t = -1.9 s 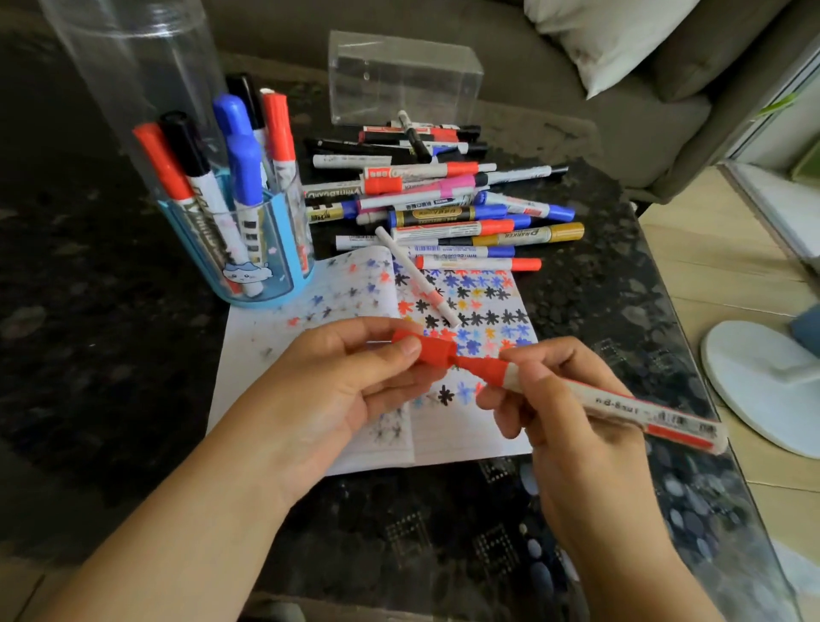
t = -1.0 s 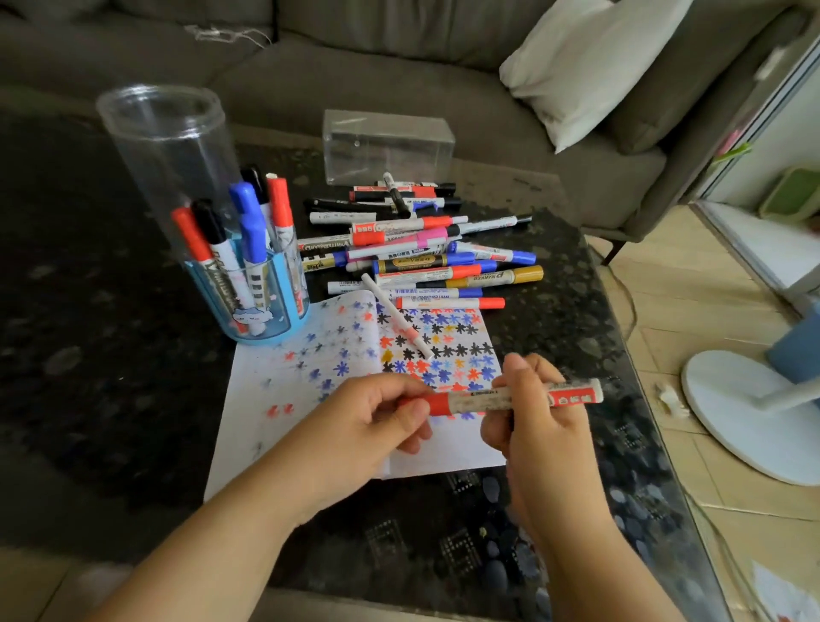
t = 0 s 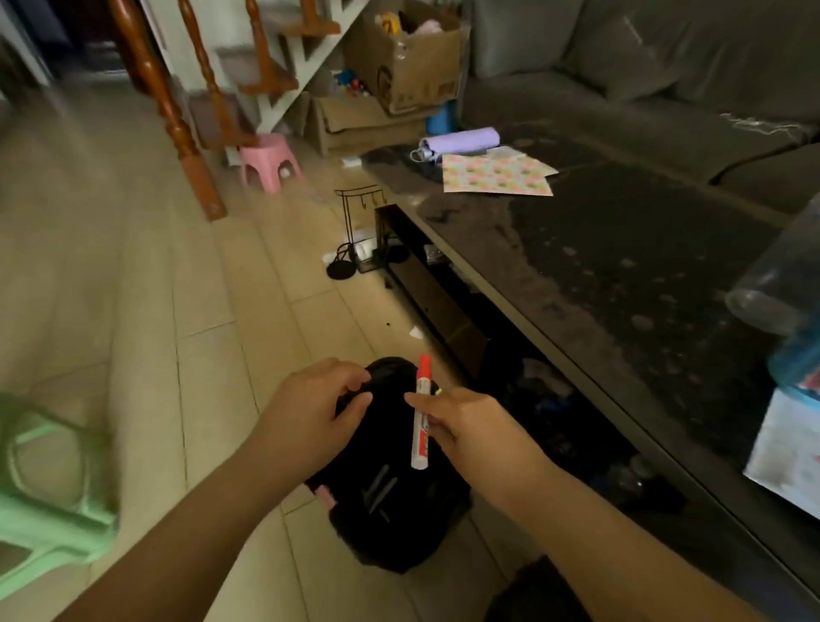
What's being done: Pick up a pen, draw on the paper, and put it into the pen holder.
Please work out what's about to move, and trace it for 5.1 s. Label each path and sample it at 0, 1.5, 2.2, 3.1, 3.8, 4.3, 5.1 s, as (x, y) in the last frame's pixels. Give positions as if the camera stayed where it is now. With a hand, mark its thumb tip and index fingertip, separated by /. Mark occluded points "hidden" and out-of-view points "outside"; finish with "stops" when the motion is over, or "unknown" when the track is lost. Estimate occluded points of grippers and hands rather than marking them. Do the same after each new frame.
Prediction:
left hand: (370, 391)/(373, 373) outside outside outside outside outside outside
right hand: (425, 417)/(398, 377) outside outside outside outside outside outside

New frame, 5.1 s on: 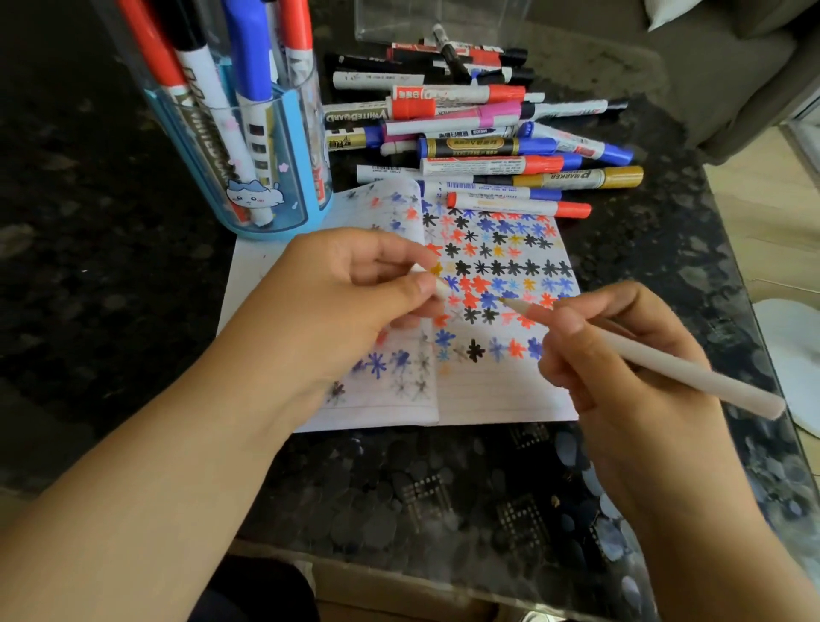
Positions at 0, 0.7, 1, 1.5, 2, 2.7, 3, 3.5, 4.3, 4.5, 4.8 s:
thin white and pink pen: (634, 353) (624, 344) (615, 351) (474, 368) outside (251, 102) (244, 130) stops
black and gold marker with blue cap: (484, 147) (484, 147) (484, 147) (484, 147) (484, 147) (484, 147) (484, 147) (486, 179) (565, 122) (614, 215) (565, 311)
red-capped whiteboard marker WB-8801: (492, 165) (492, 165) (492, 165) (492, 165) (492, 165) (492, 165) (492, 165) (490, 203) (477, 251) stops
left hand: (431, 285)/(443, 266) (482, 303)/(503, 306) (493, 313)/(502, 320) (399, 236)/(419, 244) (40, 43)/outside (280, 186)/(289, 164) (412, 182)/(423, 167) (438, 199)/(452, 184) (452, 194)/(467, 182) (473, 205)/(464, 223) (518, 242)/(525, 247)
right hand: (539, 310)/(562, 338) (586, 312)/(599, 342) (574, 316)/(595, 350) (448, 344)/(436, 324) outside (397, 168)/(406, 137) (512, 147)/(515, 101) (514, 153)/(505, 138) (557, 143)/(583, 125) (604, 245)/(600, 244) (563, 271)/(514, 292)

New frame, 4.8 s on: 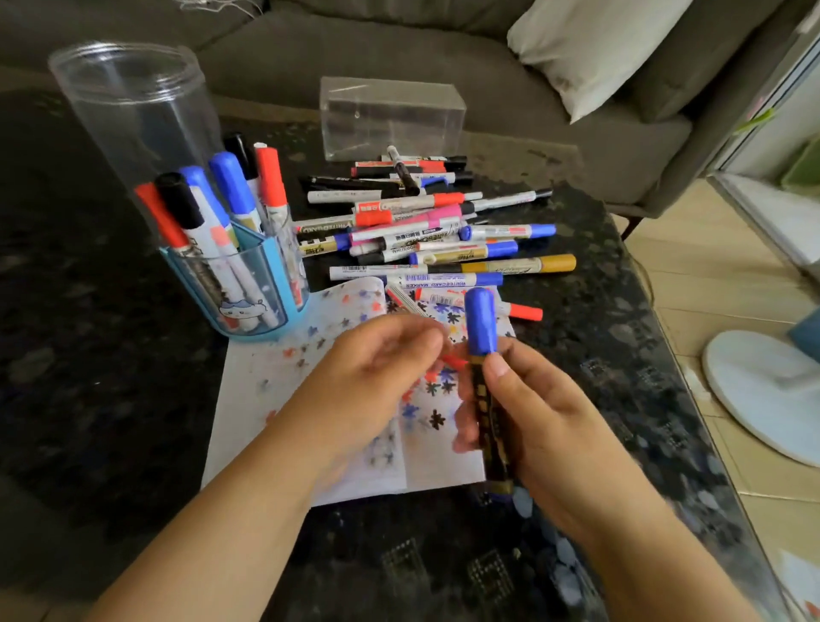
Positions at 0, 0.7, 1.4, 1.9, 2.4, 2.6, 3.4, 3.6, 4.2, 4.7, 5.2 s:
black and gold marker with blue cap: (488, 389) (485, 457) (520, 441) (509, 451) (515, 446) (517, 448) (575, 392) (552, 392) (459, 336) (267, 266) (224, 140)
left hand: (448, 337)/(458, 336) (400, 308)/(420, 314) (422, 384)/(414, 363) (421, 395)/(420, 365) (419, 394)/(421, 366) (419, 394)/(421, 365) (418, 356)/(431, 346) (449, 385)/(464, 382) (414, 316)/(415, 334) (191, 265)/(183, 251) (151, 272)/(167, 212)
right hand: (480, 359)/(452, 374) (458, 412)/(436, 427) (459, 402)/(437, 429) (437, 436)/(459, 456) (434, 428)/(455, 451) (438, 434)/(460, 455) (540, 368)/(529, 392) (520, 369)/(537, 398) (524, 330)/(496, 369) (245, 260)/(234, 250) (211, 108)/(230, 120)

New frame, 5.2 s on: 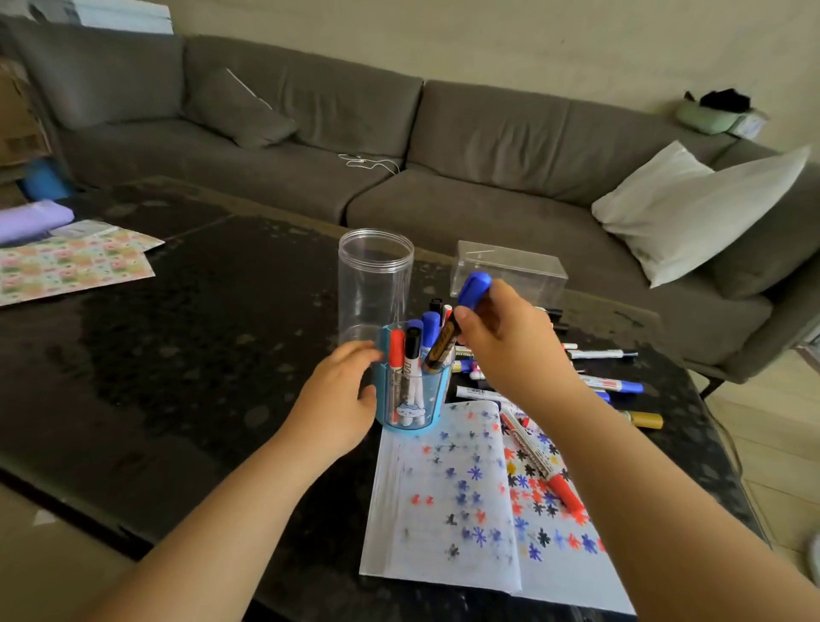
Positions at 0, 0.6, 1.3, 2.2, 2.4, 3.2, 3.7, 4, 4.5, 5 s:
black and gold marker with blue cap: (456, 321) (471, 317) (438, 367) stops
red-capped whiteboard marker WB-8801: (543, 464) (543, 464) (538, 454) (605, 549) (604, 543) (640, 551) (667, 581) (641, 587) stops
left hand: (373, 379)/(387, 342) (394, 397)/(407, 362) (467, 438)/(476, 432) (584, 471)/(616, 485) (584, 471)/(609, 489) (556, 470)/(551, 466) (550, 531)/(547, 513) stops
right hand: (457, 306)/(463, 311) (476, 301)/(482, 310) (543, 443)/(557, 429) (591, 490)/(567, 508) (583, 486)/(563, 515) (619, 507)/(597, 490) (585, 532)/(581, 562) (567, 548)/(585, 572) (564, 553)/(584, 578) (558, 548)/(581, 577)

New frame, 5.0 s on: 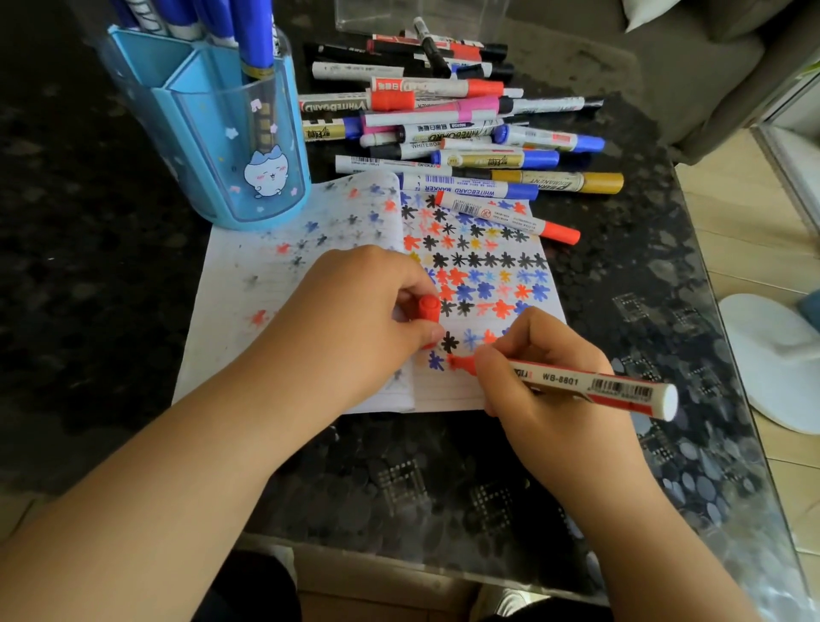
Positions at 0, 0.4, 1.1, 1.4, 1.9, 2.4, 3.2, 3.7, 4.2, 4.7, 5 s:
red-capped whiteboard marker WB-8801: (566, 382) (663, 346) (630, 358) (534, 284) (289, 210) (249, 67) (229, 95) stops
slim white marker with red cap and end: (507, 217) (507, 217) (507, 217) (507, 217) (507, 217) (507, 217) (507, 218) (582, 277) (503, 334) (525, 355) (502, 338)
left hand: (454, 332)/(453, 301) (436, 245)/(454, 230) (524, 341)/(532, 371) (479, 270)/(484, 283) (254, 162)/(249, 170) (139, 158)/(140, 102) (428, 220)/(439, 197) (480, 217)/(498, 207) (489, 240)/(526, 256) (505, 222)/(548, 237) (479, 243)/(502, 270)
right hand: (466, 349)/(495, 379) (607, 288)/(568, 297) (576, 311)/(618, 365) (613, 253)/(527, 312) (227, 215)/(231, 203) (193, 9)/(212, 13) (545, 220)/(548, 196) (587, 208)/(547, 244) (474, 270)/(473, 347) (494, 259)/(481, 319) (458, 283)/(463, 324)

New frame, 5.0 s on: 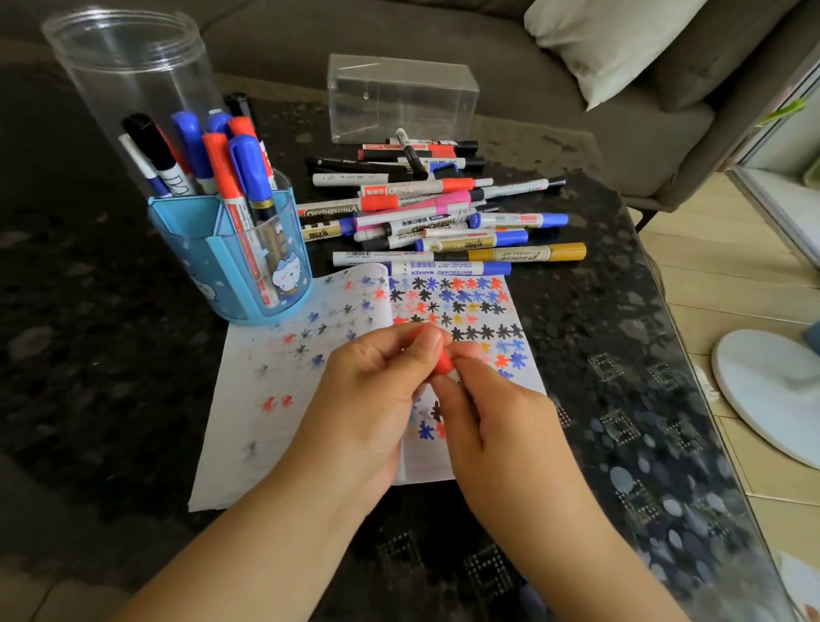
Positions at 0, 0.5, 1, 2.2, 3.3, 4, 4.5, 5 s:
slim white marker with red cap and end: (471, 417) (500, 454) (532, 548) (555, 445) (553, 445) (597, 421) (595, 426) (343, 345)
left hand: (445, 338)/(465, 359) (453, 324)/(511, 330) (398, 311)/(417, 312) (455, 403)/(446, 390) (456, 400)/(450, 383) (453, 379)/(470, 367) (484, 417)/(498, 428) (322, 333)/(324, 333)
right hand: (432, 370)/(440, 403) (465, 354)/(443, 401) (463, 419)/(443, 457) (484, 415)/(500, 443) (478, 414)/(500, 447) (562, 398)/(561, 422) (537, 381)/(571, 437) (355, 368)/(335, 319)

